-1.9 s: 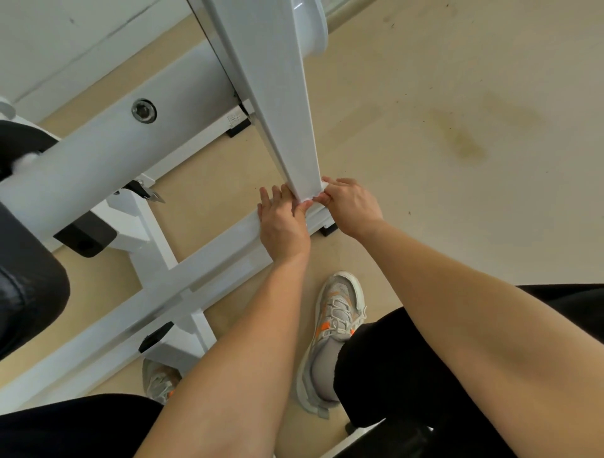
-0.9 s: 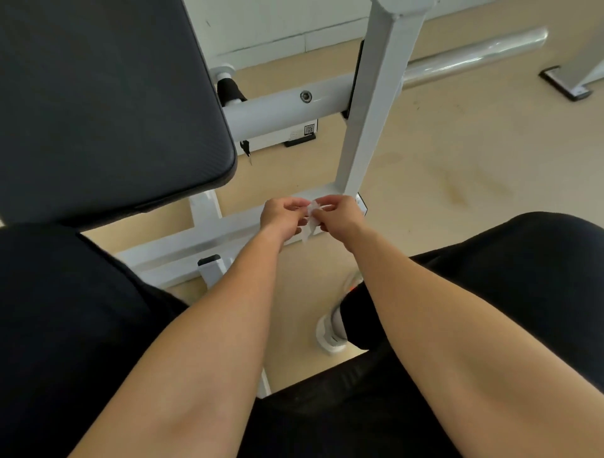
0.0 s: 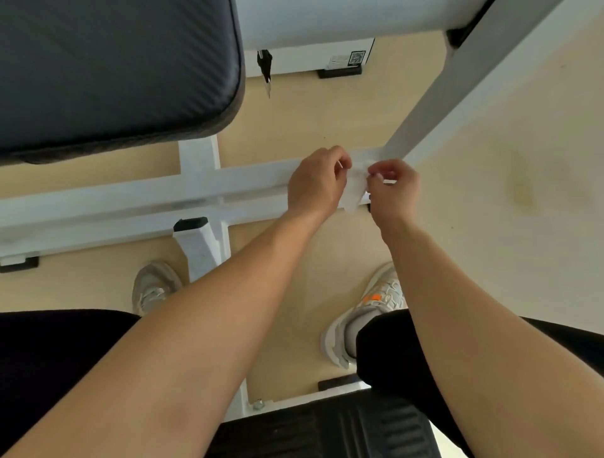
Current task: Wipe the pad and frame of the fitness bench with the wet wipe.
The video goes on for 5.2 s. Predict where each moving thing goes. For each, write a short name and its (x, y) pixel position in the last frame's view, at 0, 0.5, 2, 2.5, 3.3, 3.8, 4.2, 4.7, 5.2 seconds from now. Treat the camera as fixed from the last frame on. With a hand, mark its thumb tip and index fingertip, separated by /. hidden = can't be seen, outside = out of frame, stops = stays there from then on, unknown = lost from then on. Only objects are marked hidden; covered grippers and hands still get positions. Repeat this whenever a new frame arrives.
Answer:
white wet wipe: (354, 186) (366, 159) (329, 164) (218, 180) (327, 163) (227, 173) (138, 192) (154, 182) (39, 206)
left hand: (340, 167)/(345, 166) (346, 162)/(342, 153) (311, 206)/(321, 164) (214, 232)/(208, 186) (313, 209)/(310, 158) (220, 224)/(216, 175) (155, 241)/(122, 194) (170, 225)/(144, 185) (55, 244)/(21, 210)
right hand: (376, 180)/(367, 171) (371, 200)/(375, 167) (347, 210)/(347, 162) (251, 224)/(237, 176) (351, 208)/(353, 158) (255, 223)/(243, 171) (177, 237)/(158, 186) (192, 226)/(170, 179) (99, 240)/(58, 198)

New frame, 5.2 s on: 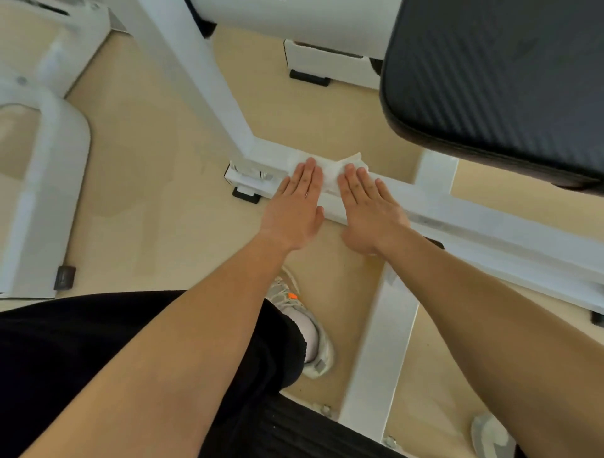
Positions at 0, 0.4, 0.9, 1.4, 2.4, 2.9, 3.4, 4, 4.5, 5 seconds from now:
white wet wipe: (329, 170) (276, 150) (308, 163) (308, 164) (236, 108) (229, 150) (277, 182) (261, 172) (280, 171) (321, 188)
left hand: (318, 204)/(313, 166) (276, 187)/(262, 150) (289, 193)/(290, 153) (297, 164)/(302, 161) (172, 147)/(173, 144) (198, 166)/(197, 163) (267, 188)/(265, 187) (267, 168)/(283, 170) (290, 181)/(301, 172) (316, 187)/(322, 181)
right hand: (354, 219)/(346, 170) (293, 195)/(283, 150) (338, 209)/(325, 162) (315, 202)/(309, 165) (208, 144)/(229, 105) (233, 141)/(232, 134) (305, 180)/(295, 166) (324, 161)/(308, 160) (342, 177)/(326, 179) (378, 206)/(358, 207)

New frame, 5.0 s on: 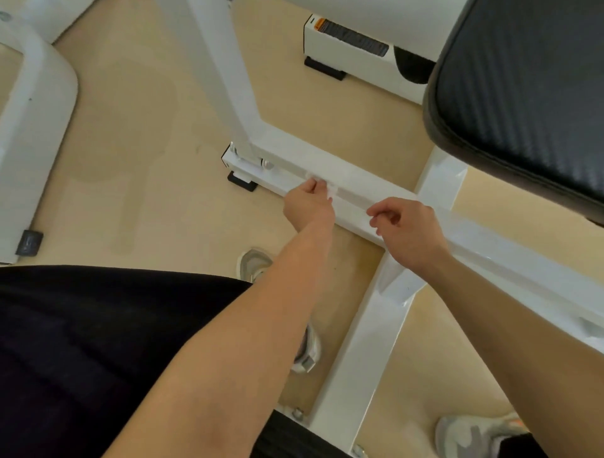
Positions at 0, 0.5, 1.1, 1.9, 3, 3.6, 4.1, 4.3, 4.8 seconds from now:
white wet wipe: (327, 187) (364, 205) (407, 225) (462, 248) (443, 237) (444, 235) (448, 232) (487, 250) (420, 218)
left hand: (323, 184)/(330, 179) (352, 202)/(360, 207) (390, 217)/(404, 229) (445, 243)/(453, 250) (426, 232)/(426, 227) (434, 230)/(430, 221) (435, 242)/(434, 224) (464, 259)/(464, 242) (399, 221)/(397, 210)
right hand: (386, 214)/(365, 213) (405, 243)/(385, 237) (454, 262)/(434, 256) (490, 285)/(471, 274) (465, 242)/(456, 238) (464, 241)/(457, 232) (446, 250)/(468, 239) (489, 268)/(511, 260) (424, 240)/(446, 226)

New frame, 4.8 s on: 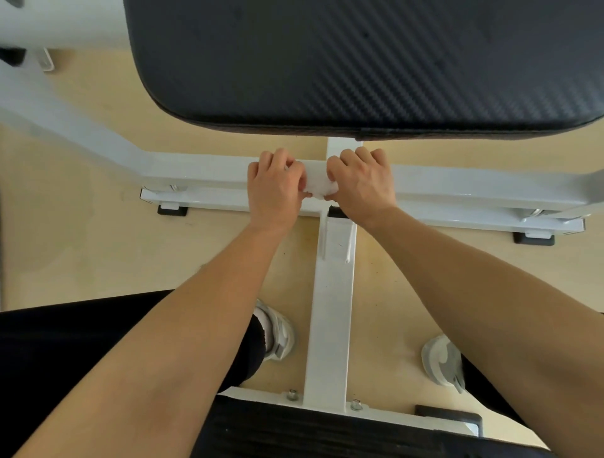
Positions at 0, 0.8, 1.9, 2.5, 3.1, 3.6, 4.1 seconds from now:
white wet wipe: (318, 179) (358, 212) (386, 194) (459, 201) (525, 204) (548, 207) (554, 208)
left hand: (303, 189)/(294, 181) (353, 218)/(356, 221) (326, 205)/(329, 209) (372, 189)/(375, 193) (431, 191)/(434, 195) (447, 191)/(454, 196) (470, 197)/(476, 204)
right hand: (331, 197)/(340, 177) (360, 208)/(352, 214) (377, 200)/(377, 200) (466, 200)/(453, 206) (527, 210)/(516, 208) (553, 207)/(553, 211) (556, 214)/(548, 208)

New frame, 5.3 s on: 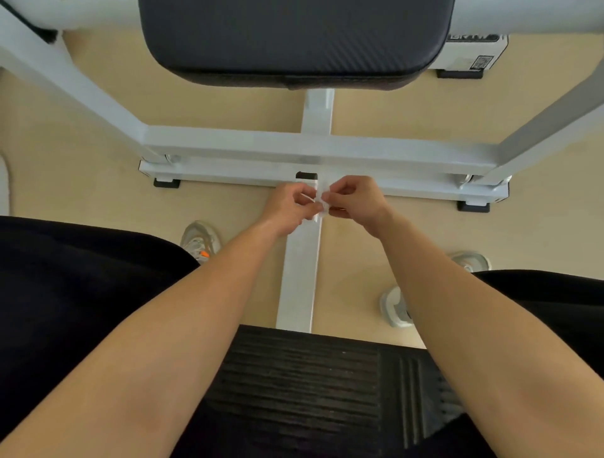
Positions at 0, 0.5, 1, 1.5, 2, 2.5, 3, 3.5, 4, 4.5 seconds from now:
white wet wipe: (320, 203) (302, 230) (297, 239) (299, 235) (301, 247) (304, 242) (305, 234) (301, 256) (304, 233) (306, 234)
left hand: (322, 206)/(317, 198) (282, 224)/(277, 219) (271, 221)/(265, 225) (269, 225)/(263, 220) (273, 232)/(277, 235) (290, 245)/(286, 240) (293, 236)/(291, 245) (288, 251)/(289, 264) (298, 240)/(293, 247) (299, 243)/(291, 245)
right hand: (324, 198)/(332, 197) (323, 229)/(321, 221) (319, 230)/(316, 235) (320, 235)/(324, 242) (324, 241)/(326, 248) (304, 259)/(316, 254) (313, 242)/(314, 250) (311, 261)/(308, 270) (309, 240)/(313, 250) (310, 244)/(316, 253)

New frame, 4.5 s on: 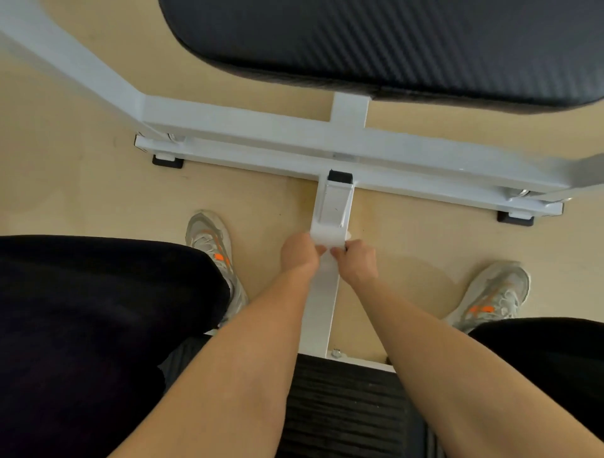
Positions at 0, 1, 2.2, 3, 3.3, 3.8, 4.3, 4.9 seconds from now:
white wet wipe: (330, 237) (323, 271) (328, 249) (335, 195) (336, 198) (332, 211) (317, 220) (318, 186)
left hand: (323, 247)/(312, 247) (318, 277)/(307, 276) (312, 240)/(308, 243) (325, 196)/(323, 205) (325, 195)/(323, 203) (320, 211)/(320, 210) (308, 229)/(316, 225) (317, 196)/(323, 193)
right hand: (335, 249)/(340, 259) (326, 276)/(337, 293) (347, 244)/(348, 239) (340, 200)/(353, 204) (334, 207)/(348, 210) (330, 220)/(346, 220) (320, 232)/(314, 223) (363, 225)/(347, 218)

